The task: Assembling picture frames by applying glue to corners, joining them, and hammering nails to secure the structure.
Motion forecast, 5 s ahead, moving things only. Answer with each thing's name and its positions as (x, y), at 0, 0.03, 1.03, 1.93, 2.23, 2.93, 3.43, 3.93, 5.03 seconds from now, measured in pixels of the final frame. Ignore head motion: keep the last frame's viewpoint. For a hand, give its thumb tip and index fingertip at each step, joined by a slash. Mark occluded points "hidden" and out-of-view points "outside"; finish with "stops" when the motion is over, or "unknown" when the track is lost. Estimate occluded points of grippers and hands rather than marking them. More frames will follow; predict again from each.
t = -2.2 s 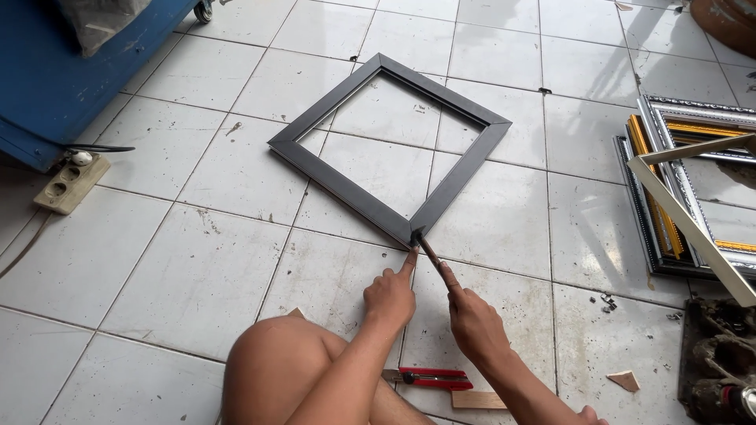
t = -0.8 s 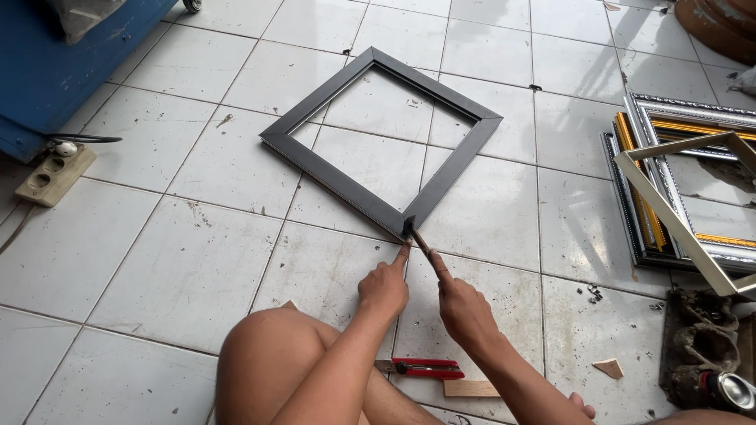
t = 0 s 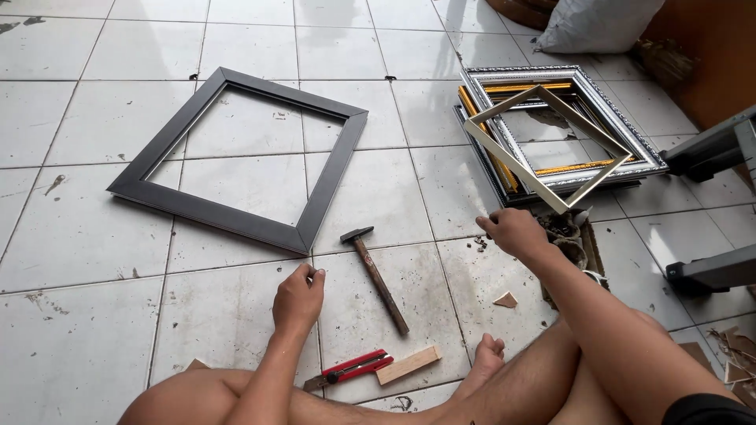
small metal V-nail: hidden hidden hidden (446, 242) (410, 242) (358, 234) (334, 224) (308, 237) (301, 242)
left hand: (319, 272)/(320, 280) (319, 269)/(321, 280) (315, 274)/(317, 281) (316, 275)/(314, 273) (317, 274)/(315, 272) (318, 286)/(298, 249) (317, 284)/(297, 248) stops
right hand: (477, 225)/(487, 232) (488, 222)/(497, 227) (470, 241)/(468, 244) (446, 245)/(448, 243) (413, 243)/(412, 226) (365, 234)/(359, 229) (337, 224)/(329, 222) (314, 240)/(310, 234) (309, 243)/(301, 238)

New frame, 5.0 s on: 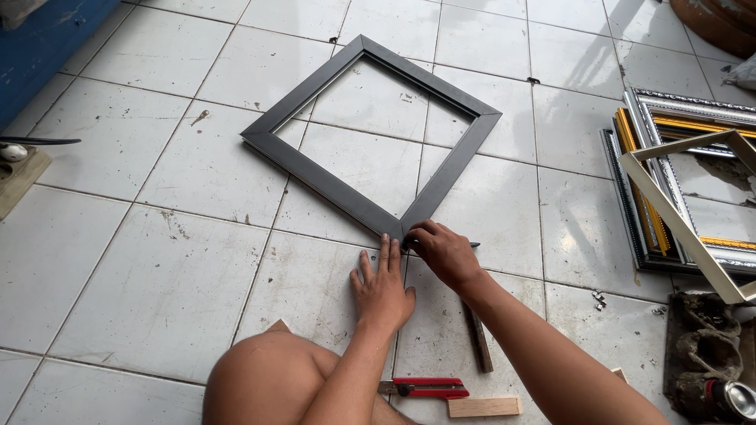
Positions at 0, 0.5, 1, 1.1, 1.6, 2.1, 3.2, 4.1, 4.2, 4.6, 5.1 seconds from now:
wooden-handled hammer: (471, 314) (471, 314) (471, 314) (471, 314) (478, 295) (440, 265) (438, 271) (494, 311) stops
left hand: (410, 293)/(395, 243) (410, 294)/(394, 243) (408, 294)/(394, 243) (407, 294)/(394, 244) (402, 288)/(392, 243) (401, 287)/(389, 239) (406, 287)/(391, 240) (349, 353)/(323, 354) (362, 362)/(339, 356) (404, 376)/(379, 349) (423, 373)/(406, 325)
right hand: (415, 246)/(408, 238) (415, 246)/(408, 238) (415, 246)/(408, 238) (420, 244)/(415, 234) (473, 310)/(477, 296) (454, 303)/(450, 267) (450, 307)/(443, 265) (558, 330)/(552, 329) (589, 343)/(581, 345) (516, 389)/(510, 376) (639, 309)/(653, 344)

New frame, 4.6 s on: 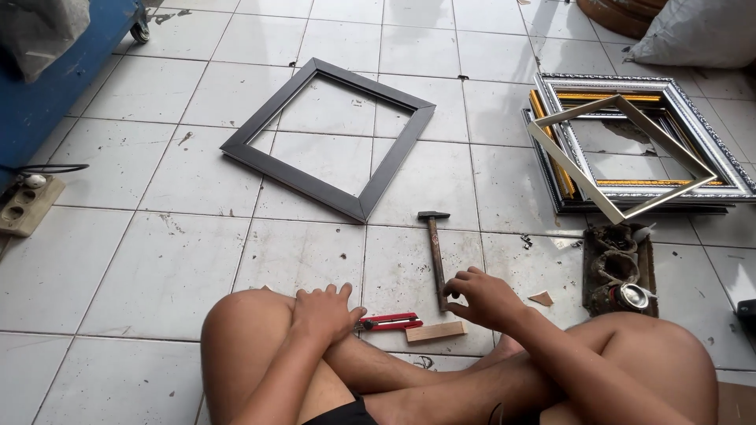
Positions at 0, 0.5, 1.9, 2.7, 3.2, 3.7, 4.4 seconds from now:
red utility knife: (386, 322) (386, 322) (386, 322) (386, 322) (382, 303) (382, 282) (374, 279)
small wooden block: (436, 332) (436, 332) (436, 332) (436, 332) (436, 332) (436, 332) (433, 254)
left hand: (364, 308)/(344, 294) (377, 303)/(364, 272) (363, 294)/(344, 264) (370, 295)/(351, 263) (383, 313)/(380, 299) (376, 290)/(375, 277) (350, 237)/(346, 204)
right hand: (450, 306)/(446, 298) (529, 228)/(545, 253) (603, 274)/(614, 277) (570, 248)/(568, 251) (550, 265)/(563, 264) (524, 255)/(530, 259) (421, 245)/(429, 244)

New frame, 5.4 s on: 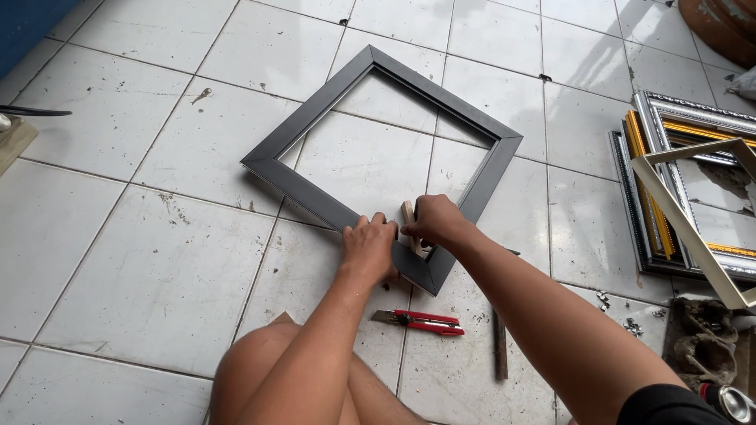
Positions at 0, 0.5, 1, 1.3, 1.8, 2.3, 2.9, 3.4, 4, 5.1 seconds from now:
dark gray picture frame: (383, 159) (380, 159) (385, 159) (393, 161) (408, 163) (426, 168) (417, 172) (410, 167) (408, 167) (402, 170)
wooden-handled hammer: (499, 325) (499, 325) (499, 325) (499, 325) (499, 325) (499, 325) (499, 325) (499, 325) (499, 325) (511, 312)
small metal V-nail: hidden hidden hidden hidden hidden hidden (485, 264) (432, 258) (430, 260) (429, 266)
left hand: (386, 271)/(391, 236) (387, 271)/(388, 230) (395, 278)/(396, 236) (440, 313)/(441, 268) (443, 339)/(437, 281) (434, 332)/(431, 300) (438, 332)/(434, 276) (440, 340)/(431, 274) (441, 341)/(430, 274) (441, 334)/(434, 282)
right hand: (405, 231)/(419, 228) (408, 237)/(421, 229) (429, 222)/(447, 214) (605, 283)/(616, 292) (648, 333)/(643, 328) (636, 335)/(639, 336) (487, 271)/(481, 262) (435, 261)/(433, 257) (432, 261)/(430, 258) (505, 325)/(524, 302)

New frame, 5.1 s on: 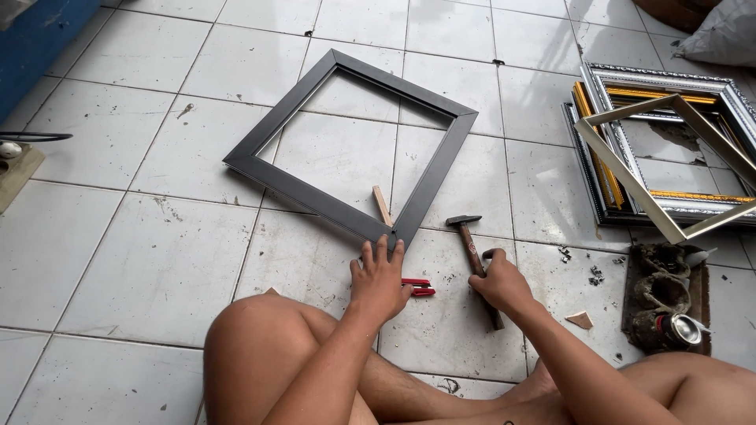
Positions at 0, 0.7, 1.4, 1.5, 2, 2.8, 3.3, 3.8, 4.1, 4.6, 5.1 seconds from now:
dark gray picture frame: (354, 144) (356, 147) (357, 146) (356, 147) (358, 145) (339, 130) (424, 143) (389, 128) (350, 132) (353, 130) (357, 128)
wooden-handled hammer: (477, 268) (429, 253) (428, 255) (433, 251) (440, 245) (485, 253) stops
small wooden block: (383, 207) (383, 207) (383, 207) (383, 207) (383, 207) (372, 188) (350, 259) (370, 285) (363, 277) stops
left hand: (409, 289)/(400, 244) (397, 282)/(396, 247) (398, 283)/(398, 247) (397, 283)/(396, 247) (400, 281)/(399, 246) (369, 197)/(348, 197) (340, 184)/(346, 190) (386, 251)/(371, 257) (376, 235)/(356, 229) (397, 270)/(382, 230) (390, 273)/(379, 236)
right hand: (471, 279)/(489, 258) (441, 279)/(429, 244) (439, 280)/(426, 248) (441, 279)/(434, 242) (446, 273)/(443, 237) (390, 237)/(395, 221) (545, 176)/(516, 173) (466, 194)/(462, 206) (398, 229)/(400, 230) (553, 217)/(563, 240) (579, 250)/(574, 247)

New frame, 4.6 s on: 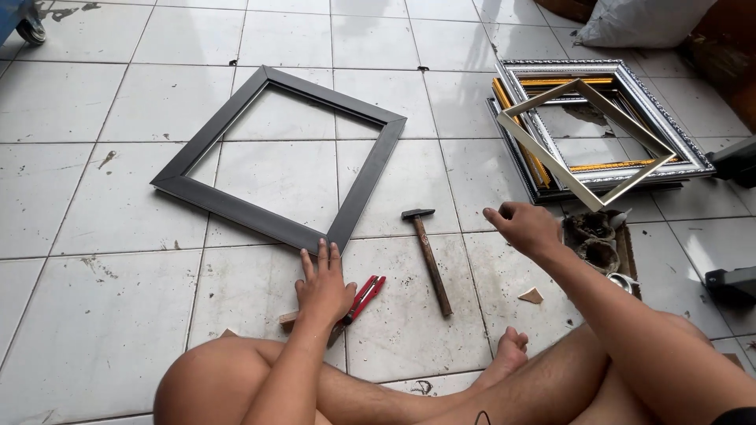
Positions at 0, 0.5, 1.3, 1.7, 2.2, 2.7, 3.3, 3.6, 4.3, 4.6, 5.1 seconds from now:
small metal V-nail: hidden hidden hidden (510, 233) (418, 239) (391, 248) (374, 240) (354, 236) (359, 247) (346, 241) (333, 251)
left hand: (352, 285)/(333, 249) (348, 289)/(331, 255) (352, 282)/(331, 253) (347, 273)/(333, 252) (369, 251)/(369, 240) (386, 254)/(390, 246) (312, 251)/(325, 248) (309, 267)/(315, 247) (312, 273)/(316, 250) stops
right hand: (486, 208)/(500, 228) (519, 233)/(515, 231) (511, 235)/(511, 238) (513, 231)/(513, 232) (417, 239)/(417, 240) (395, 249)/(395, 247) (376, 245)/(375, 236) (355, 238)/(353, 231) (359, 252)/(359, 245) (346, 245)/(346, 239) (336, 253)/(334, 247)

